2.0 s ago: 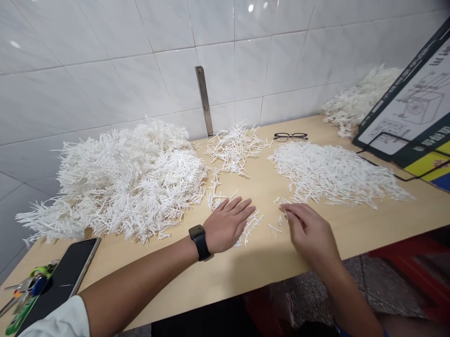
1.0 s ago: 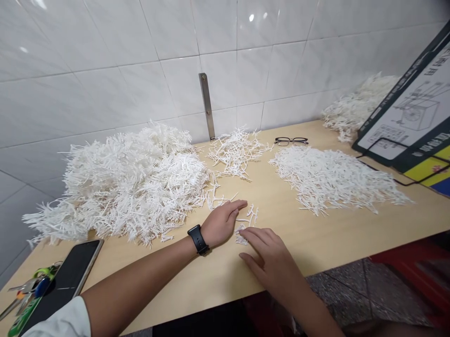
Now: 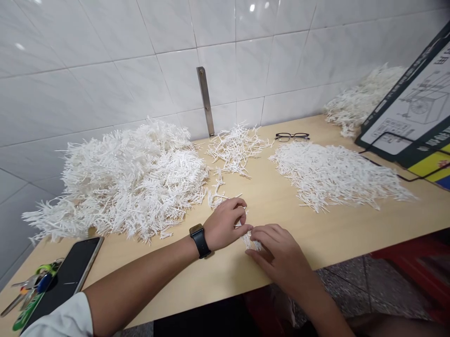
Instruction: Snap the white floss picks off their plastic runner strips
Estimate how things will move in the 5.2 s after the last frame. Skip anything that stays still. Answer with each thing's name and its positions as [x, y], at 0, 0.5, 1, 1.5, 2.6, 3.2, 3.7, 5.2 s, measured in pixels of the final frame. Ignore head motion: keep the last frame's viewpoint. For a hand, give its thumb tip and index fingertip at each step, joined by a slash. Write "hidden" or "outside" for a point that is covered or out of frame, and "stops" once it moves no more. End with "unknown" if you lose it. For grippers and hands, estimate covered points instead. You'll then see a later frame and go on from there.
white floss pick runner strip: [249, 239] [245, 241] [247, 244] [245, 240] hidden hidden [237, 257] [240, 254]
left hand: [250, 227]/[243, 227] [251, 226]/[252, 215] [253, 226]/[255, 207] [253, 226]/[255, 207] unknown
right hand: [249, 250]/[251, 245] [254, 244]/[249, 245] [241, 251]/[247, 247] [250, 245]/[249, 254] [243, 288]/[245, 313] [310, 214]/[307, 200] [243, 264]/[233, 255] [302, 212]/[293, 197]

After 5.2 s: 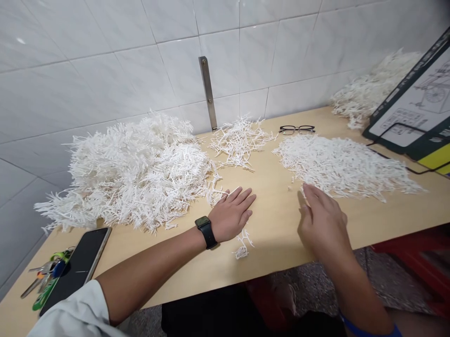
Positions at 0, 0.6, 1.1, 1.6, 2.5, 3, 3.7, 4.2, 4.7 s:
right hand: [306, 204]/[298, 189] [245, 255]/[239, 265] [248, 269]/[240, 283] [232, 309]/[232, 323] [235, 270]/[230, 283] [251, 298]/[243, 309] [243, 225]/[236, 227] [235, 179]/[225, 159] [191, 152]/[193, 146]

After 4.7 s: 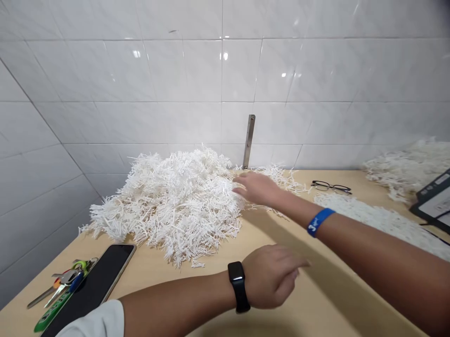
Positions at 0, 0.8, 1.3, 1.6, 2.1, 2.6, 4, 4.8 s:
white floss pick runner strip: hidden [231, 160] [254, 117] [310, 107] [291, 265] [291, 280] [293, 279] [300, 283]
left hand: [293, 274]/[311, 266] [288, 263]/[300, 259] [278, 252]/[288, 245] [277, 251]/[288, 241] [268, 241]/[274, 244] [299, 294]/[309, 270] [292, 285]/[309, 279] [313, 303]/[309, 291]
right hand: [233, 188]/[233, 182] [232, 165]/[239, 164] [272, 106]/[280, 114] [330, 92]/[335, 101] [311, 286]/[300, 264] [312, 308]/[303, 307] [304, 295]/[310, 317] [311, 297]/[307, 309]

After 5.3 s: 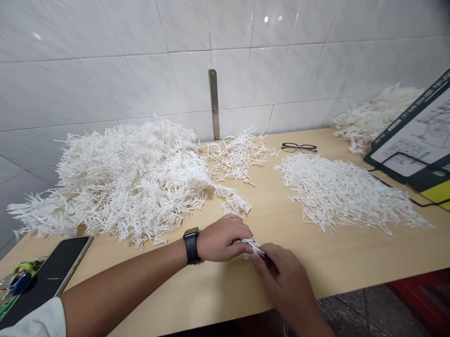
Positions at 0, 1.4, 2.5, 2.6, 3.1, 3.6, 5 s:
white floss pick runner strip: [250, 246] [245, 243] [246, 251] [245, 251] [246, 242] [245, 238] [246, 252]
left hand: [259, 253]/[246, 252] [255, 249]/[248, 250] [255, 250]/[247, 259] [254, 245]/[246, 256] [254, 246]/[249, 251] [252, 244]/[251, 252] [256, 249]/[252, 259]
right hand: [254, 255]/[257, 263] [311, 230]/[312, 221] [251, 255]/[263, 275] [251, 263]/[268, 284] [302, 229]/[302, 223] [240, 241]/[247, 247] [294, 225]/[292, 219]

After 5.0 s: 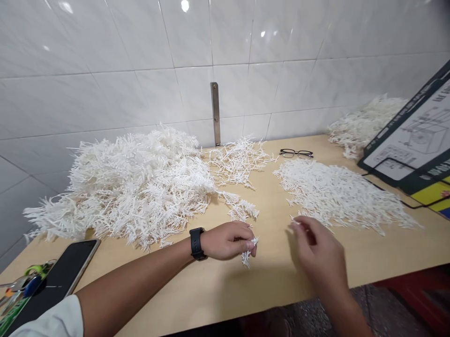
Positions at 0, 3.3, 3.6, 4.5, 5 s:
white floss pick runner strip: [241, 208] [224, 218] [228, 209] [228, 211] [225, 215]
left hand: [258, 247]/[254, 259] [221, 204]/[222, 202] [225, 198]/[224, 218] [233, 210]/[232, 217] [230, 214]/[229, 223]
right hand: [292, 225]/[290, 220] [229, 223]/[233, 229] [237, 212]/[243, 216] [231, 210]/[238, 222] [232, 214]/[244, 225]

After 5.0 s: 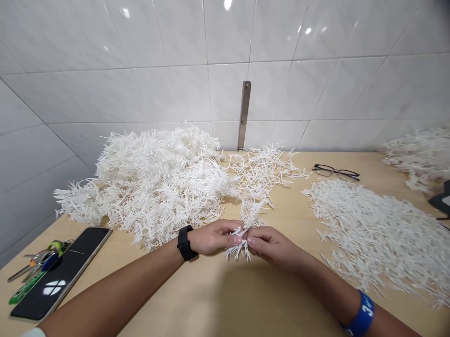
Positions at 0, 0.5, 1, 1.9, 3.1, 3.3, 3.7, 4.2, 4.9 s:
white floss pick runner strip: [240, 243] [241, 230] [242, 235] [240, 231] [239, 243] [234, 232] [238, 224] [241, 228] [243, 233]
handful of loose white floss picks: hidden hidden hidden [261, 243] hidden hidden [269, 253] hidden hidden
left hand: [245, 241]/[242, 248] [245, 226]/[245, 233] [249, 241]/[245, 249] [243, 231]/[245, 238] [244, 256]/[238, 258] [239, 245]/[236, 250] [244, 227]/[241, 229] [252, 235]/[245, 239] [245, 240]/[241, 247]
right hand: [247, 239]/[259, 254] [252, 235]/[252, 235] [242, 238]/[257, 254] [254, 232]/[258, 243] [246, 253]/[263, 270] [253, 249]/[269, 265] [255, 231]/[257, 239] [240, 238]/[251, 255] [247, 251]/[258, 272]

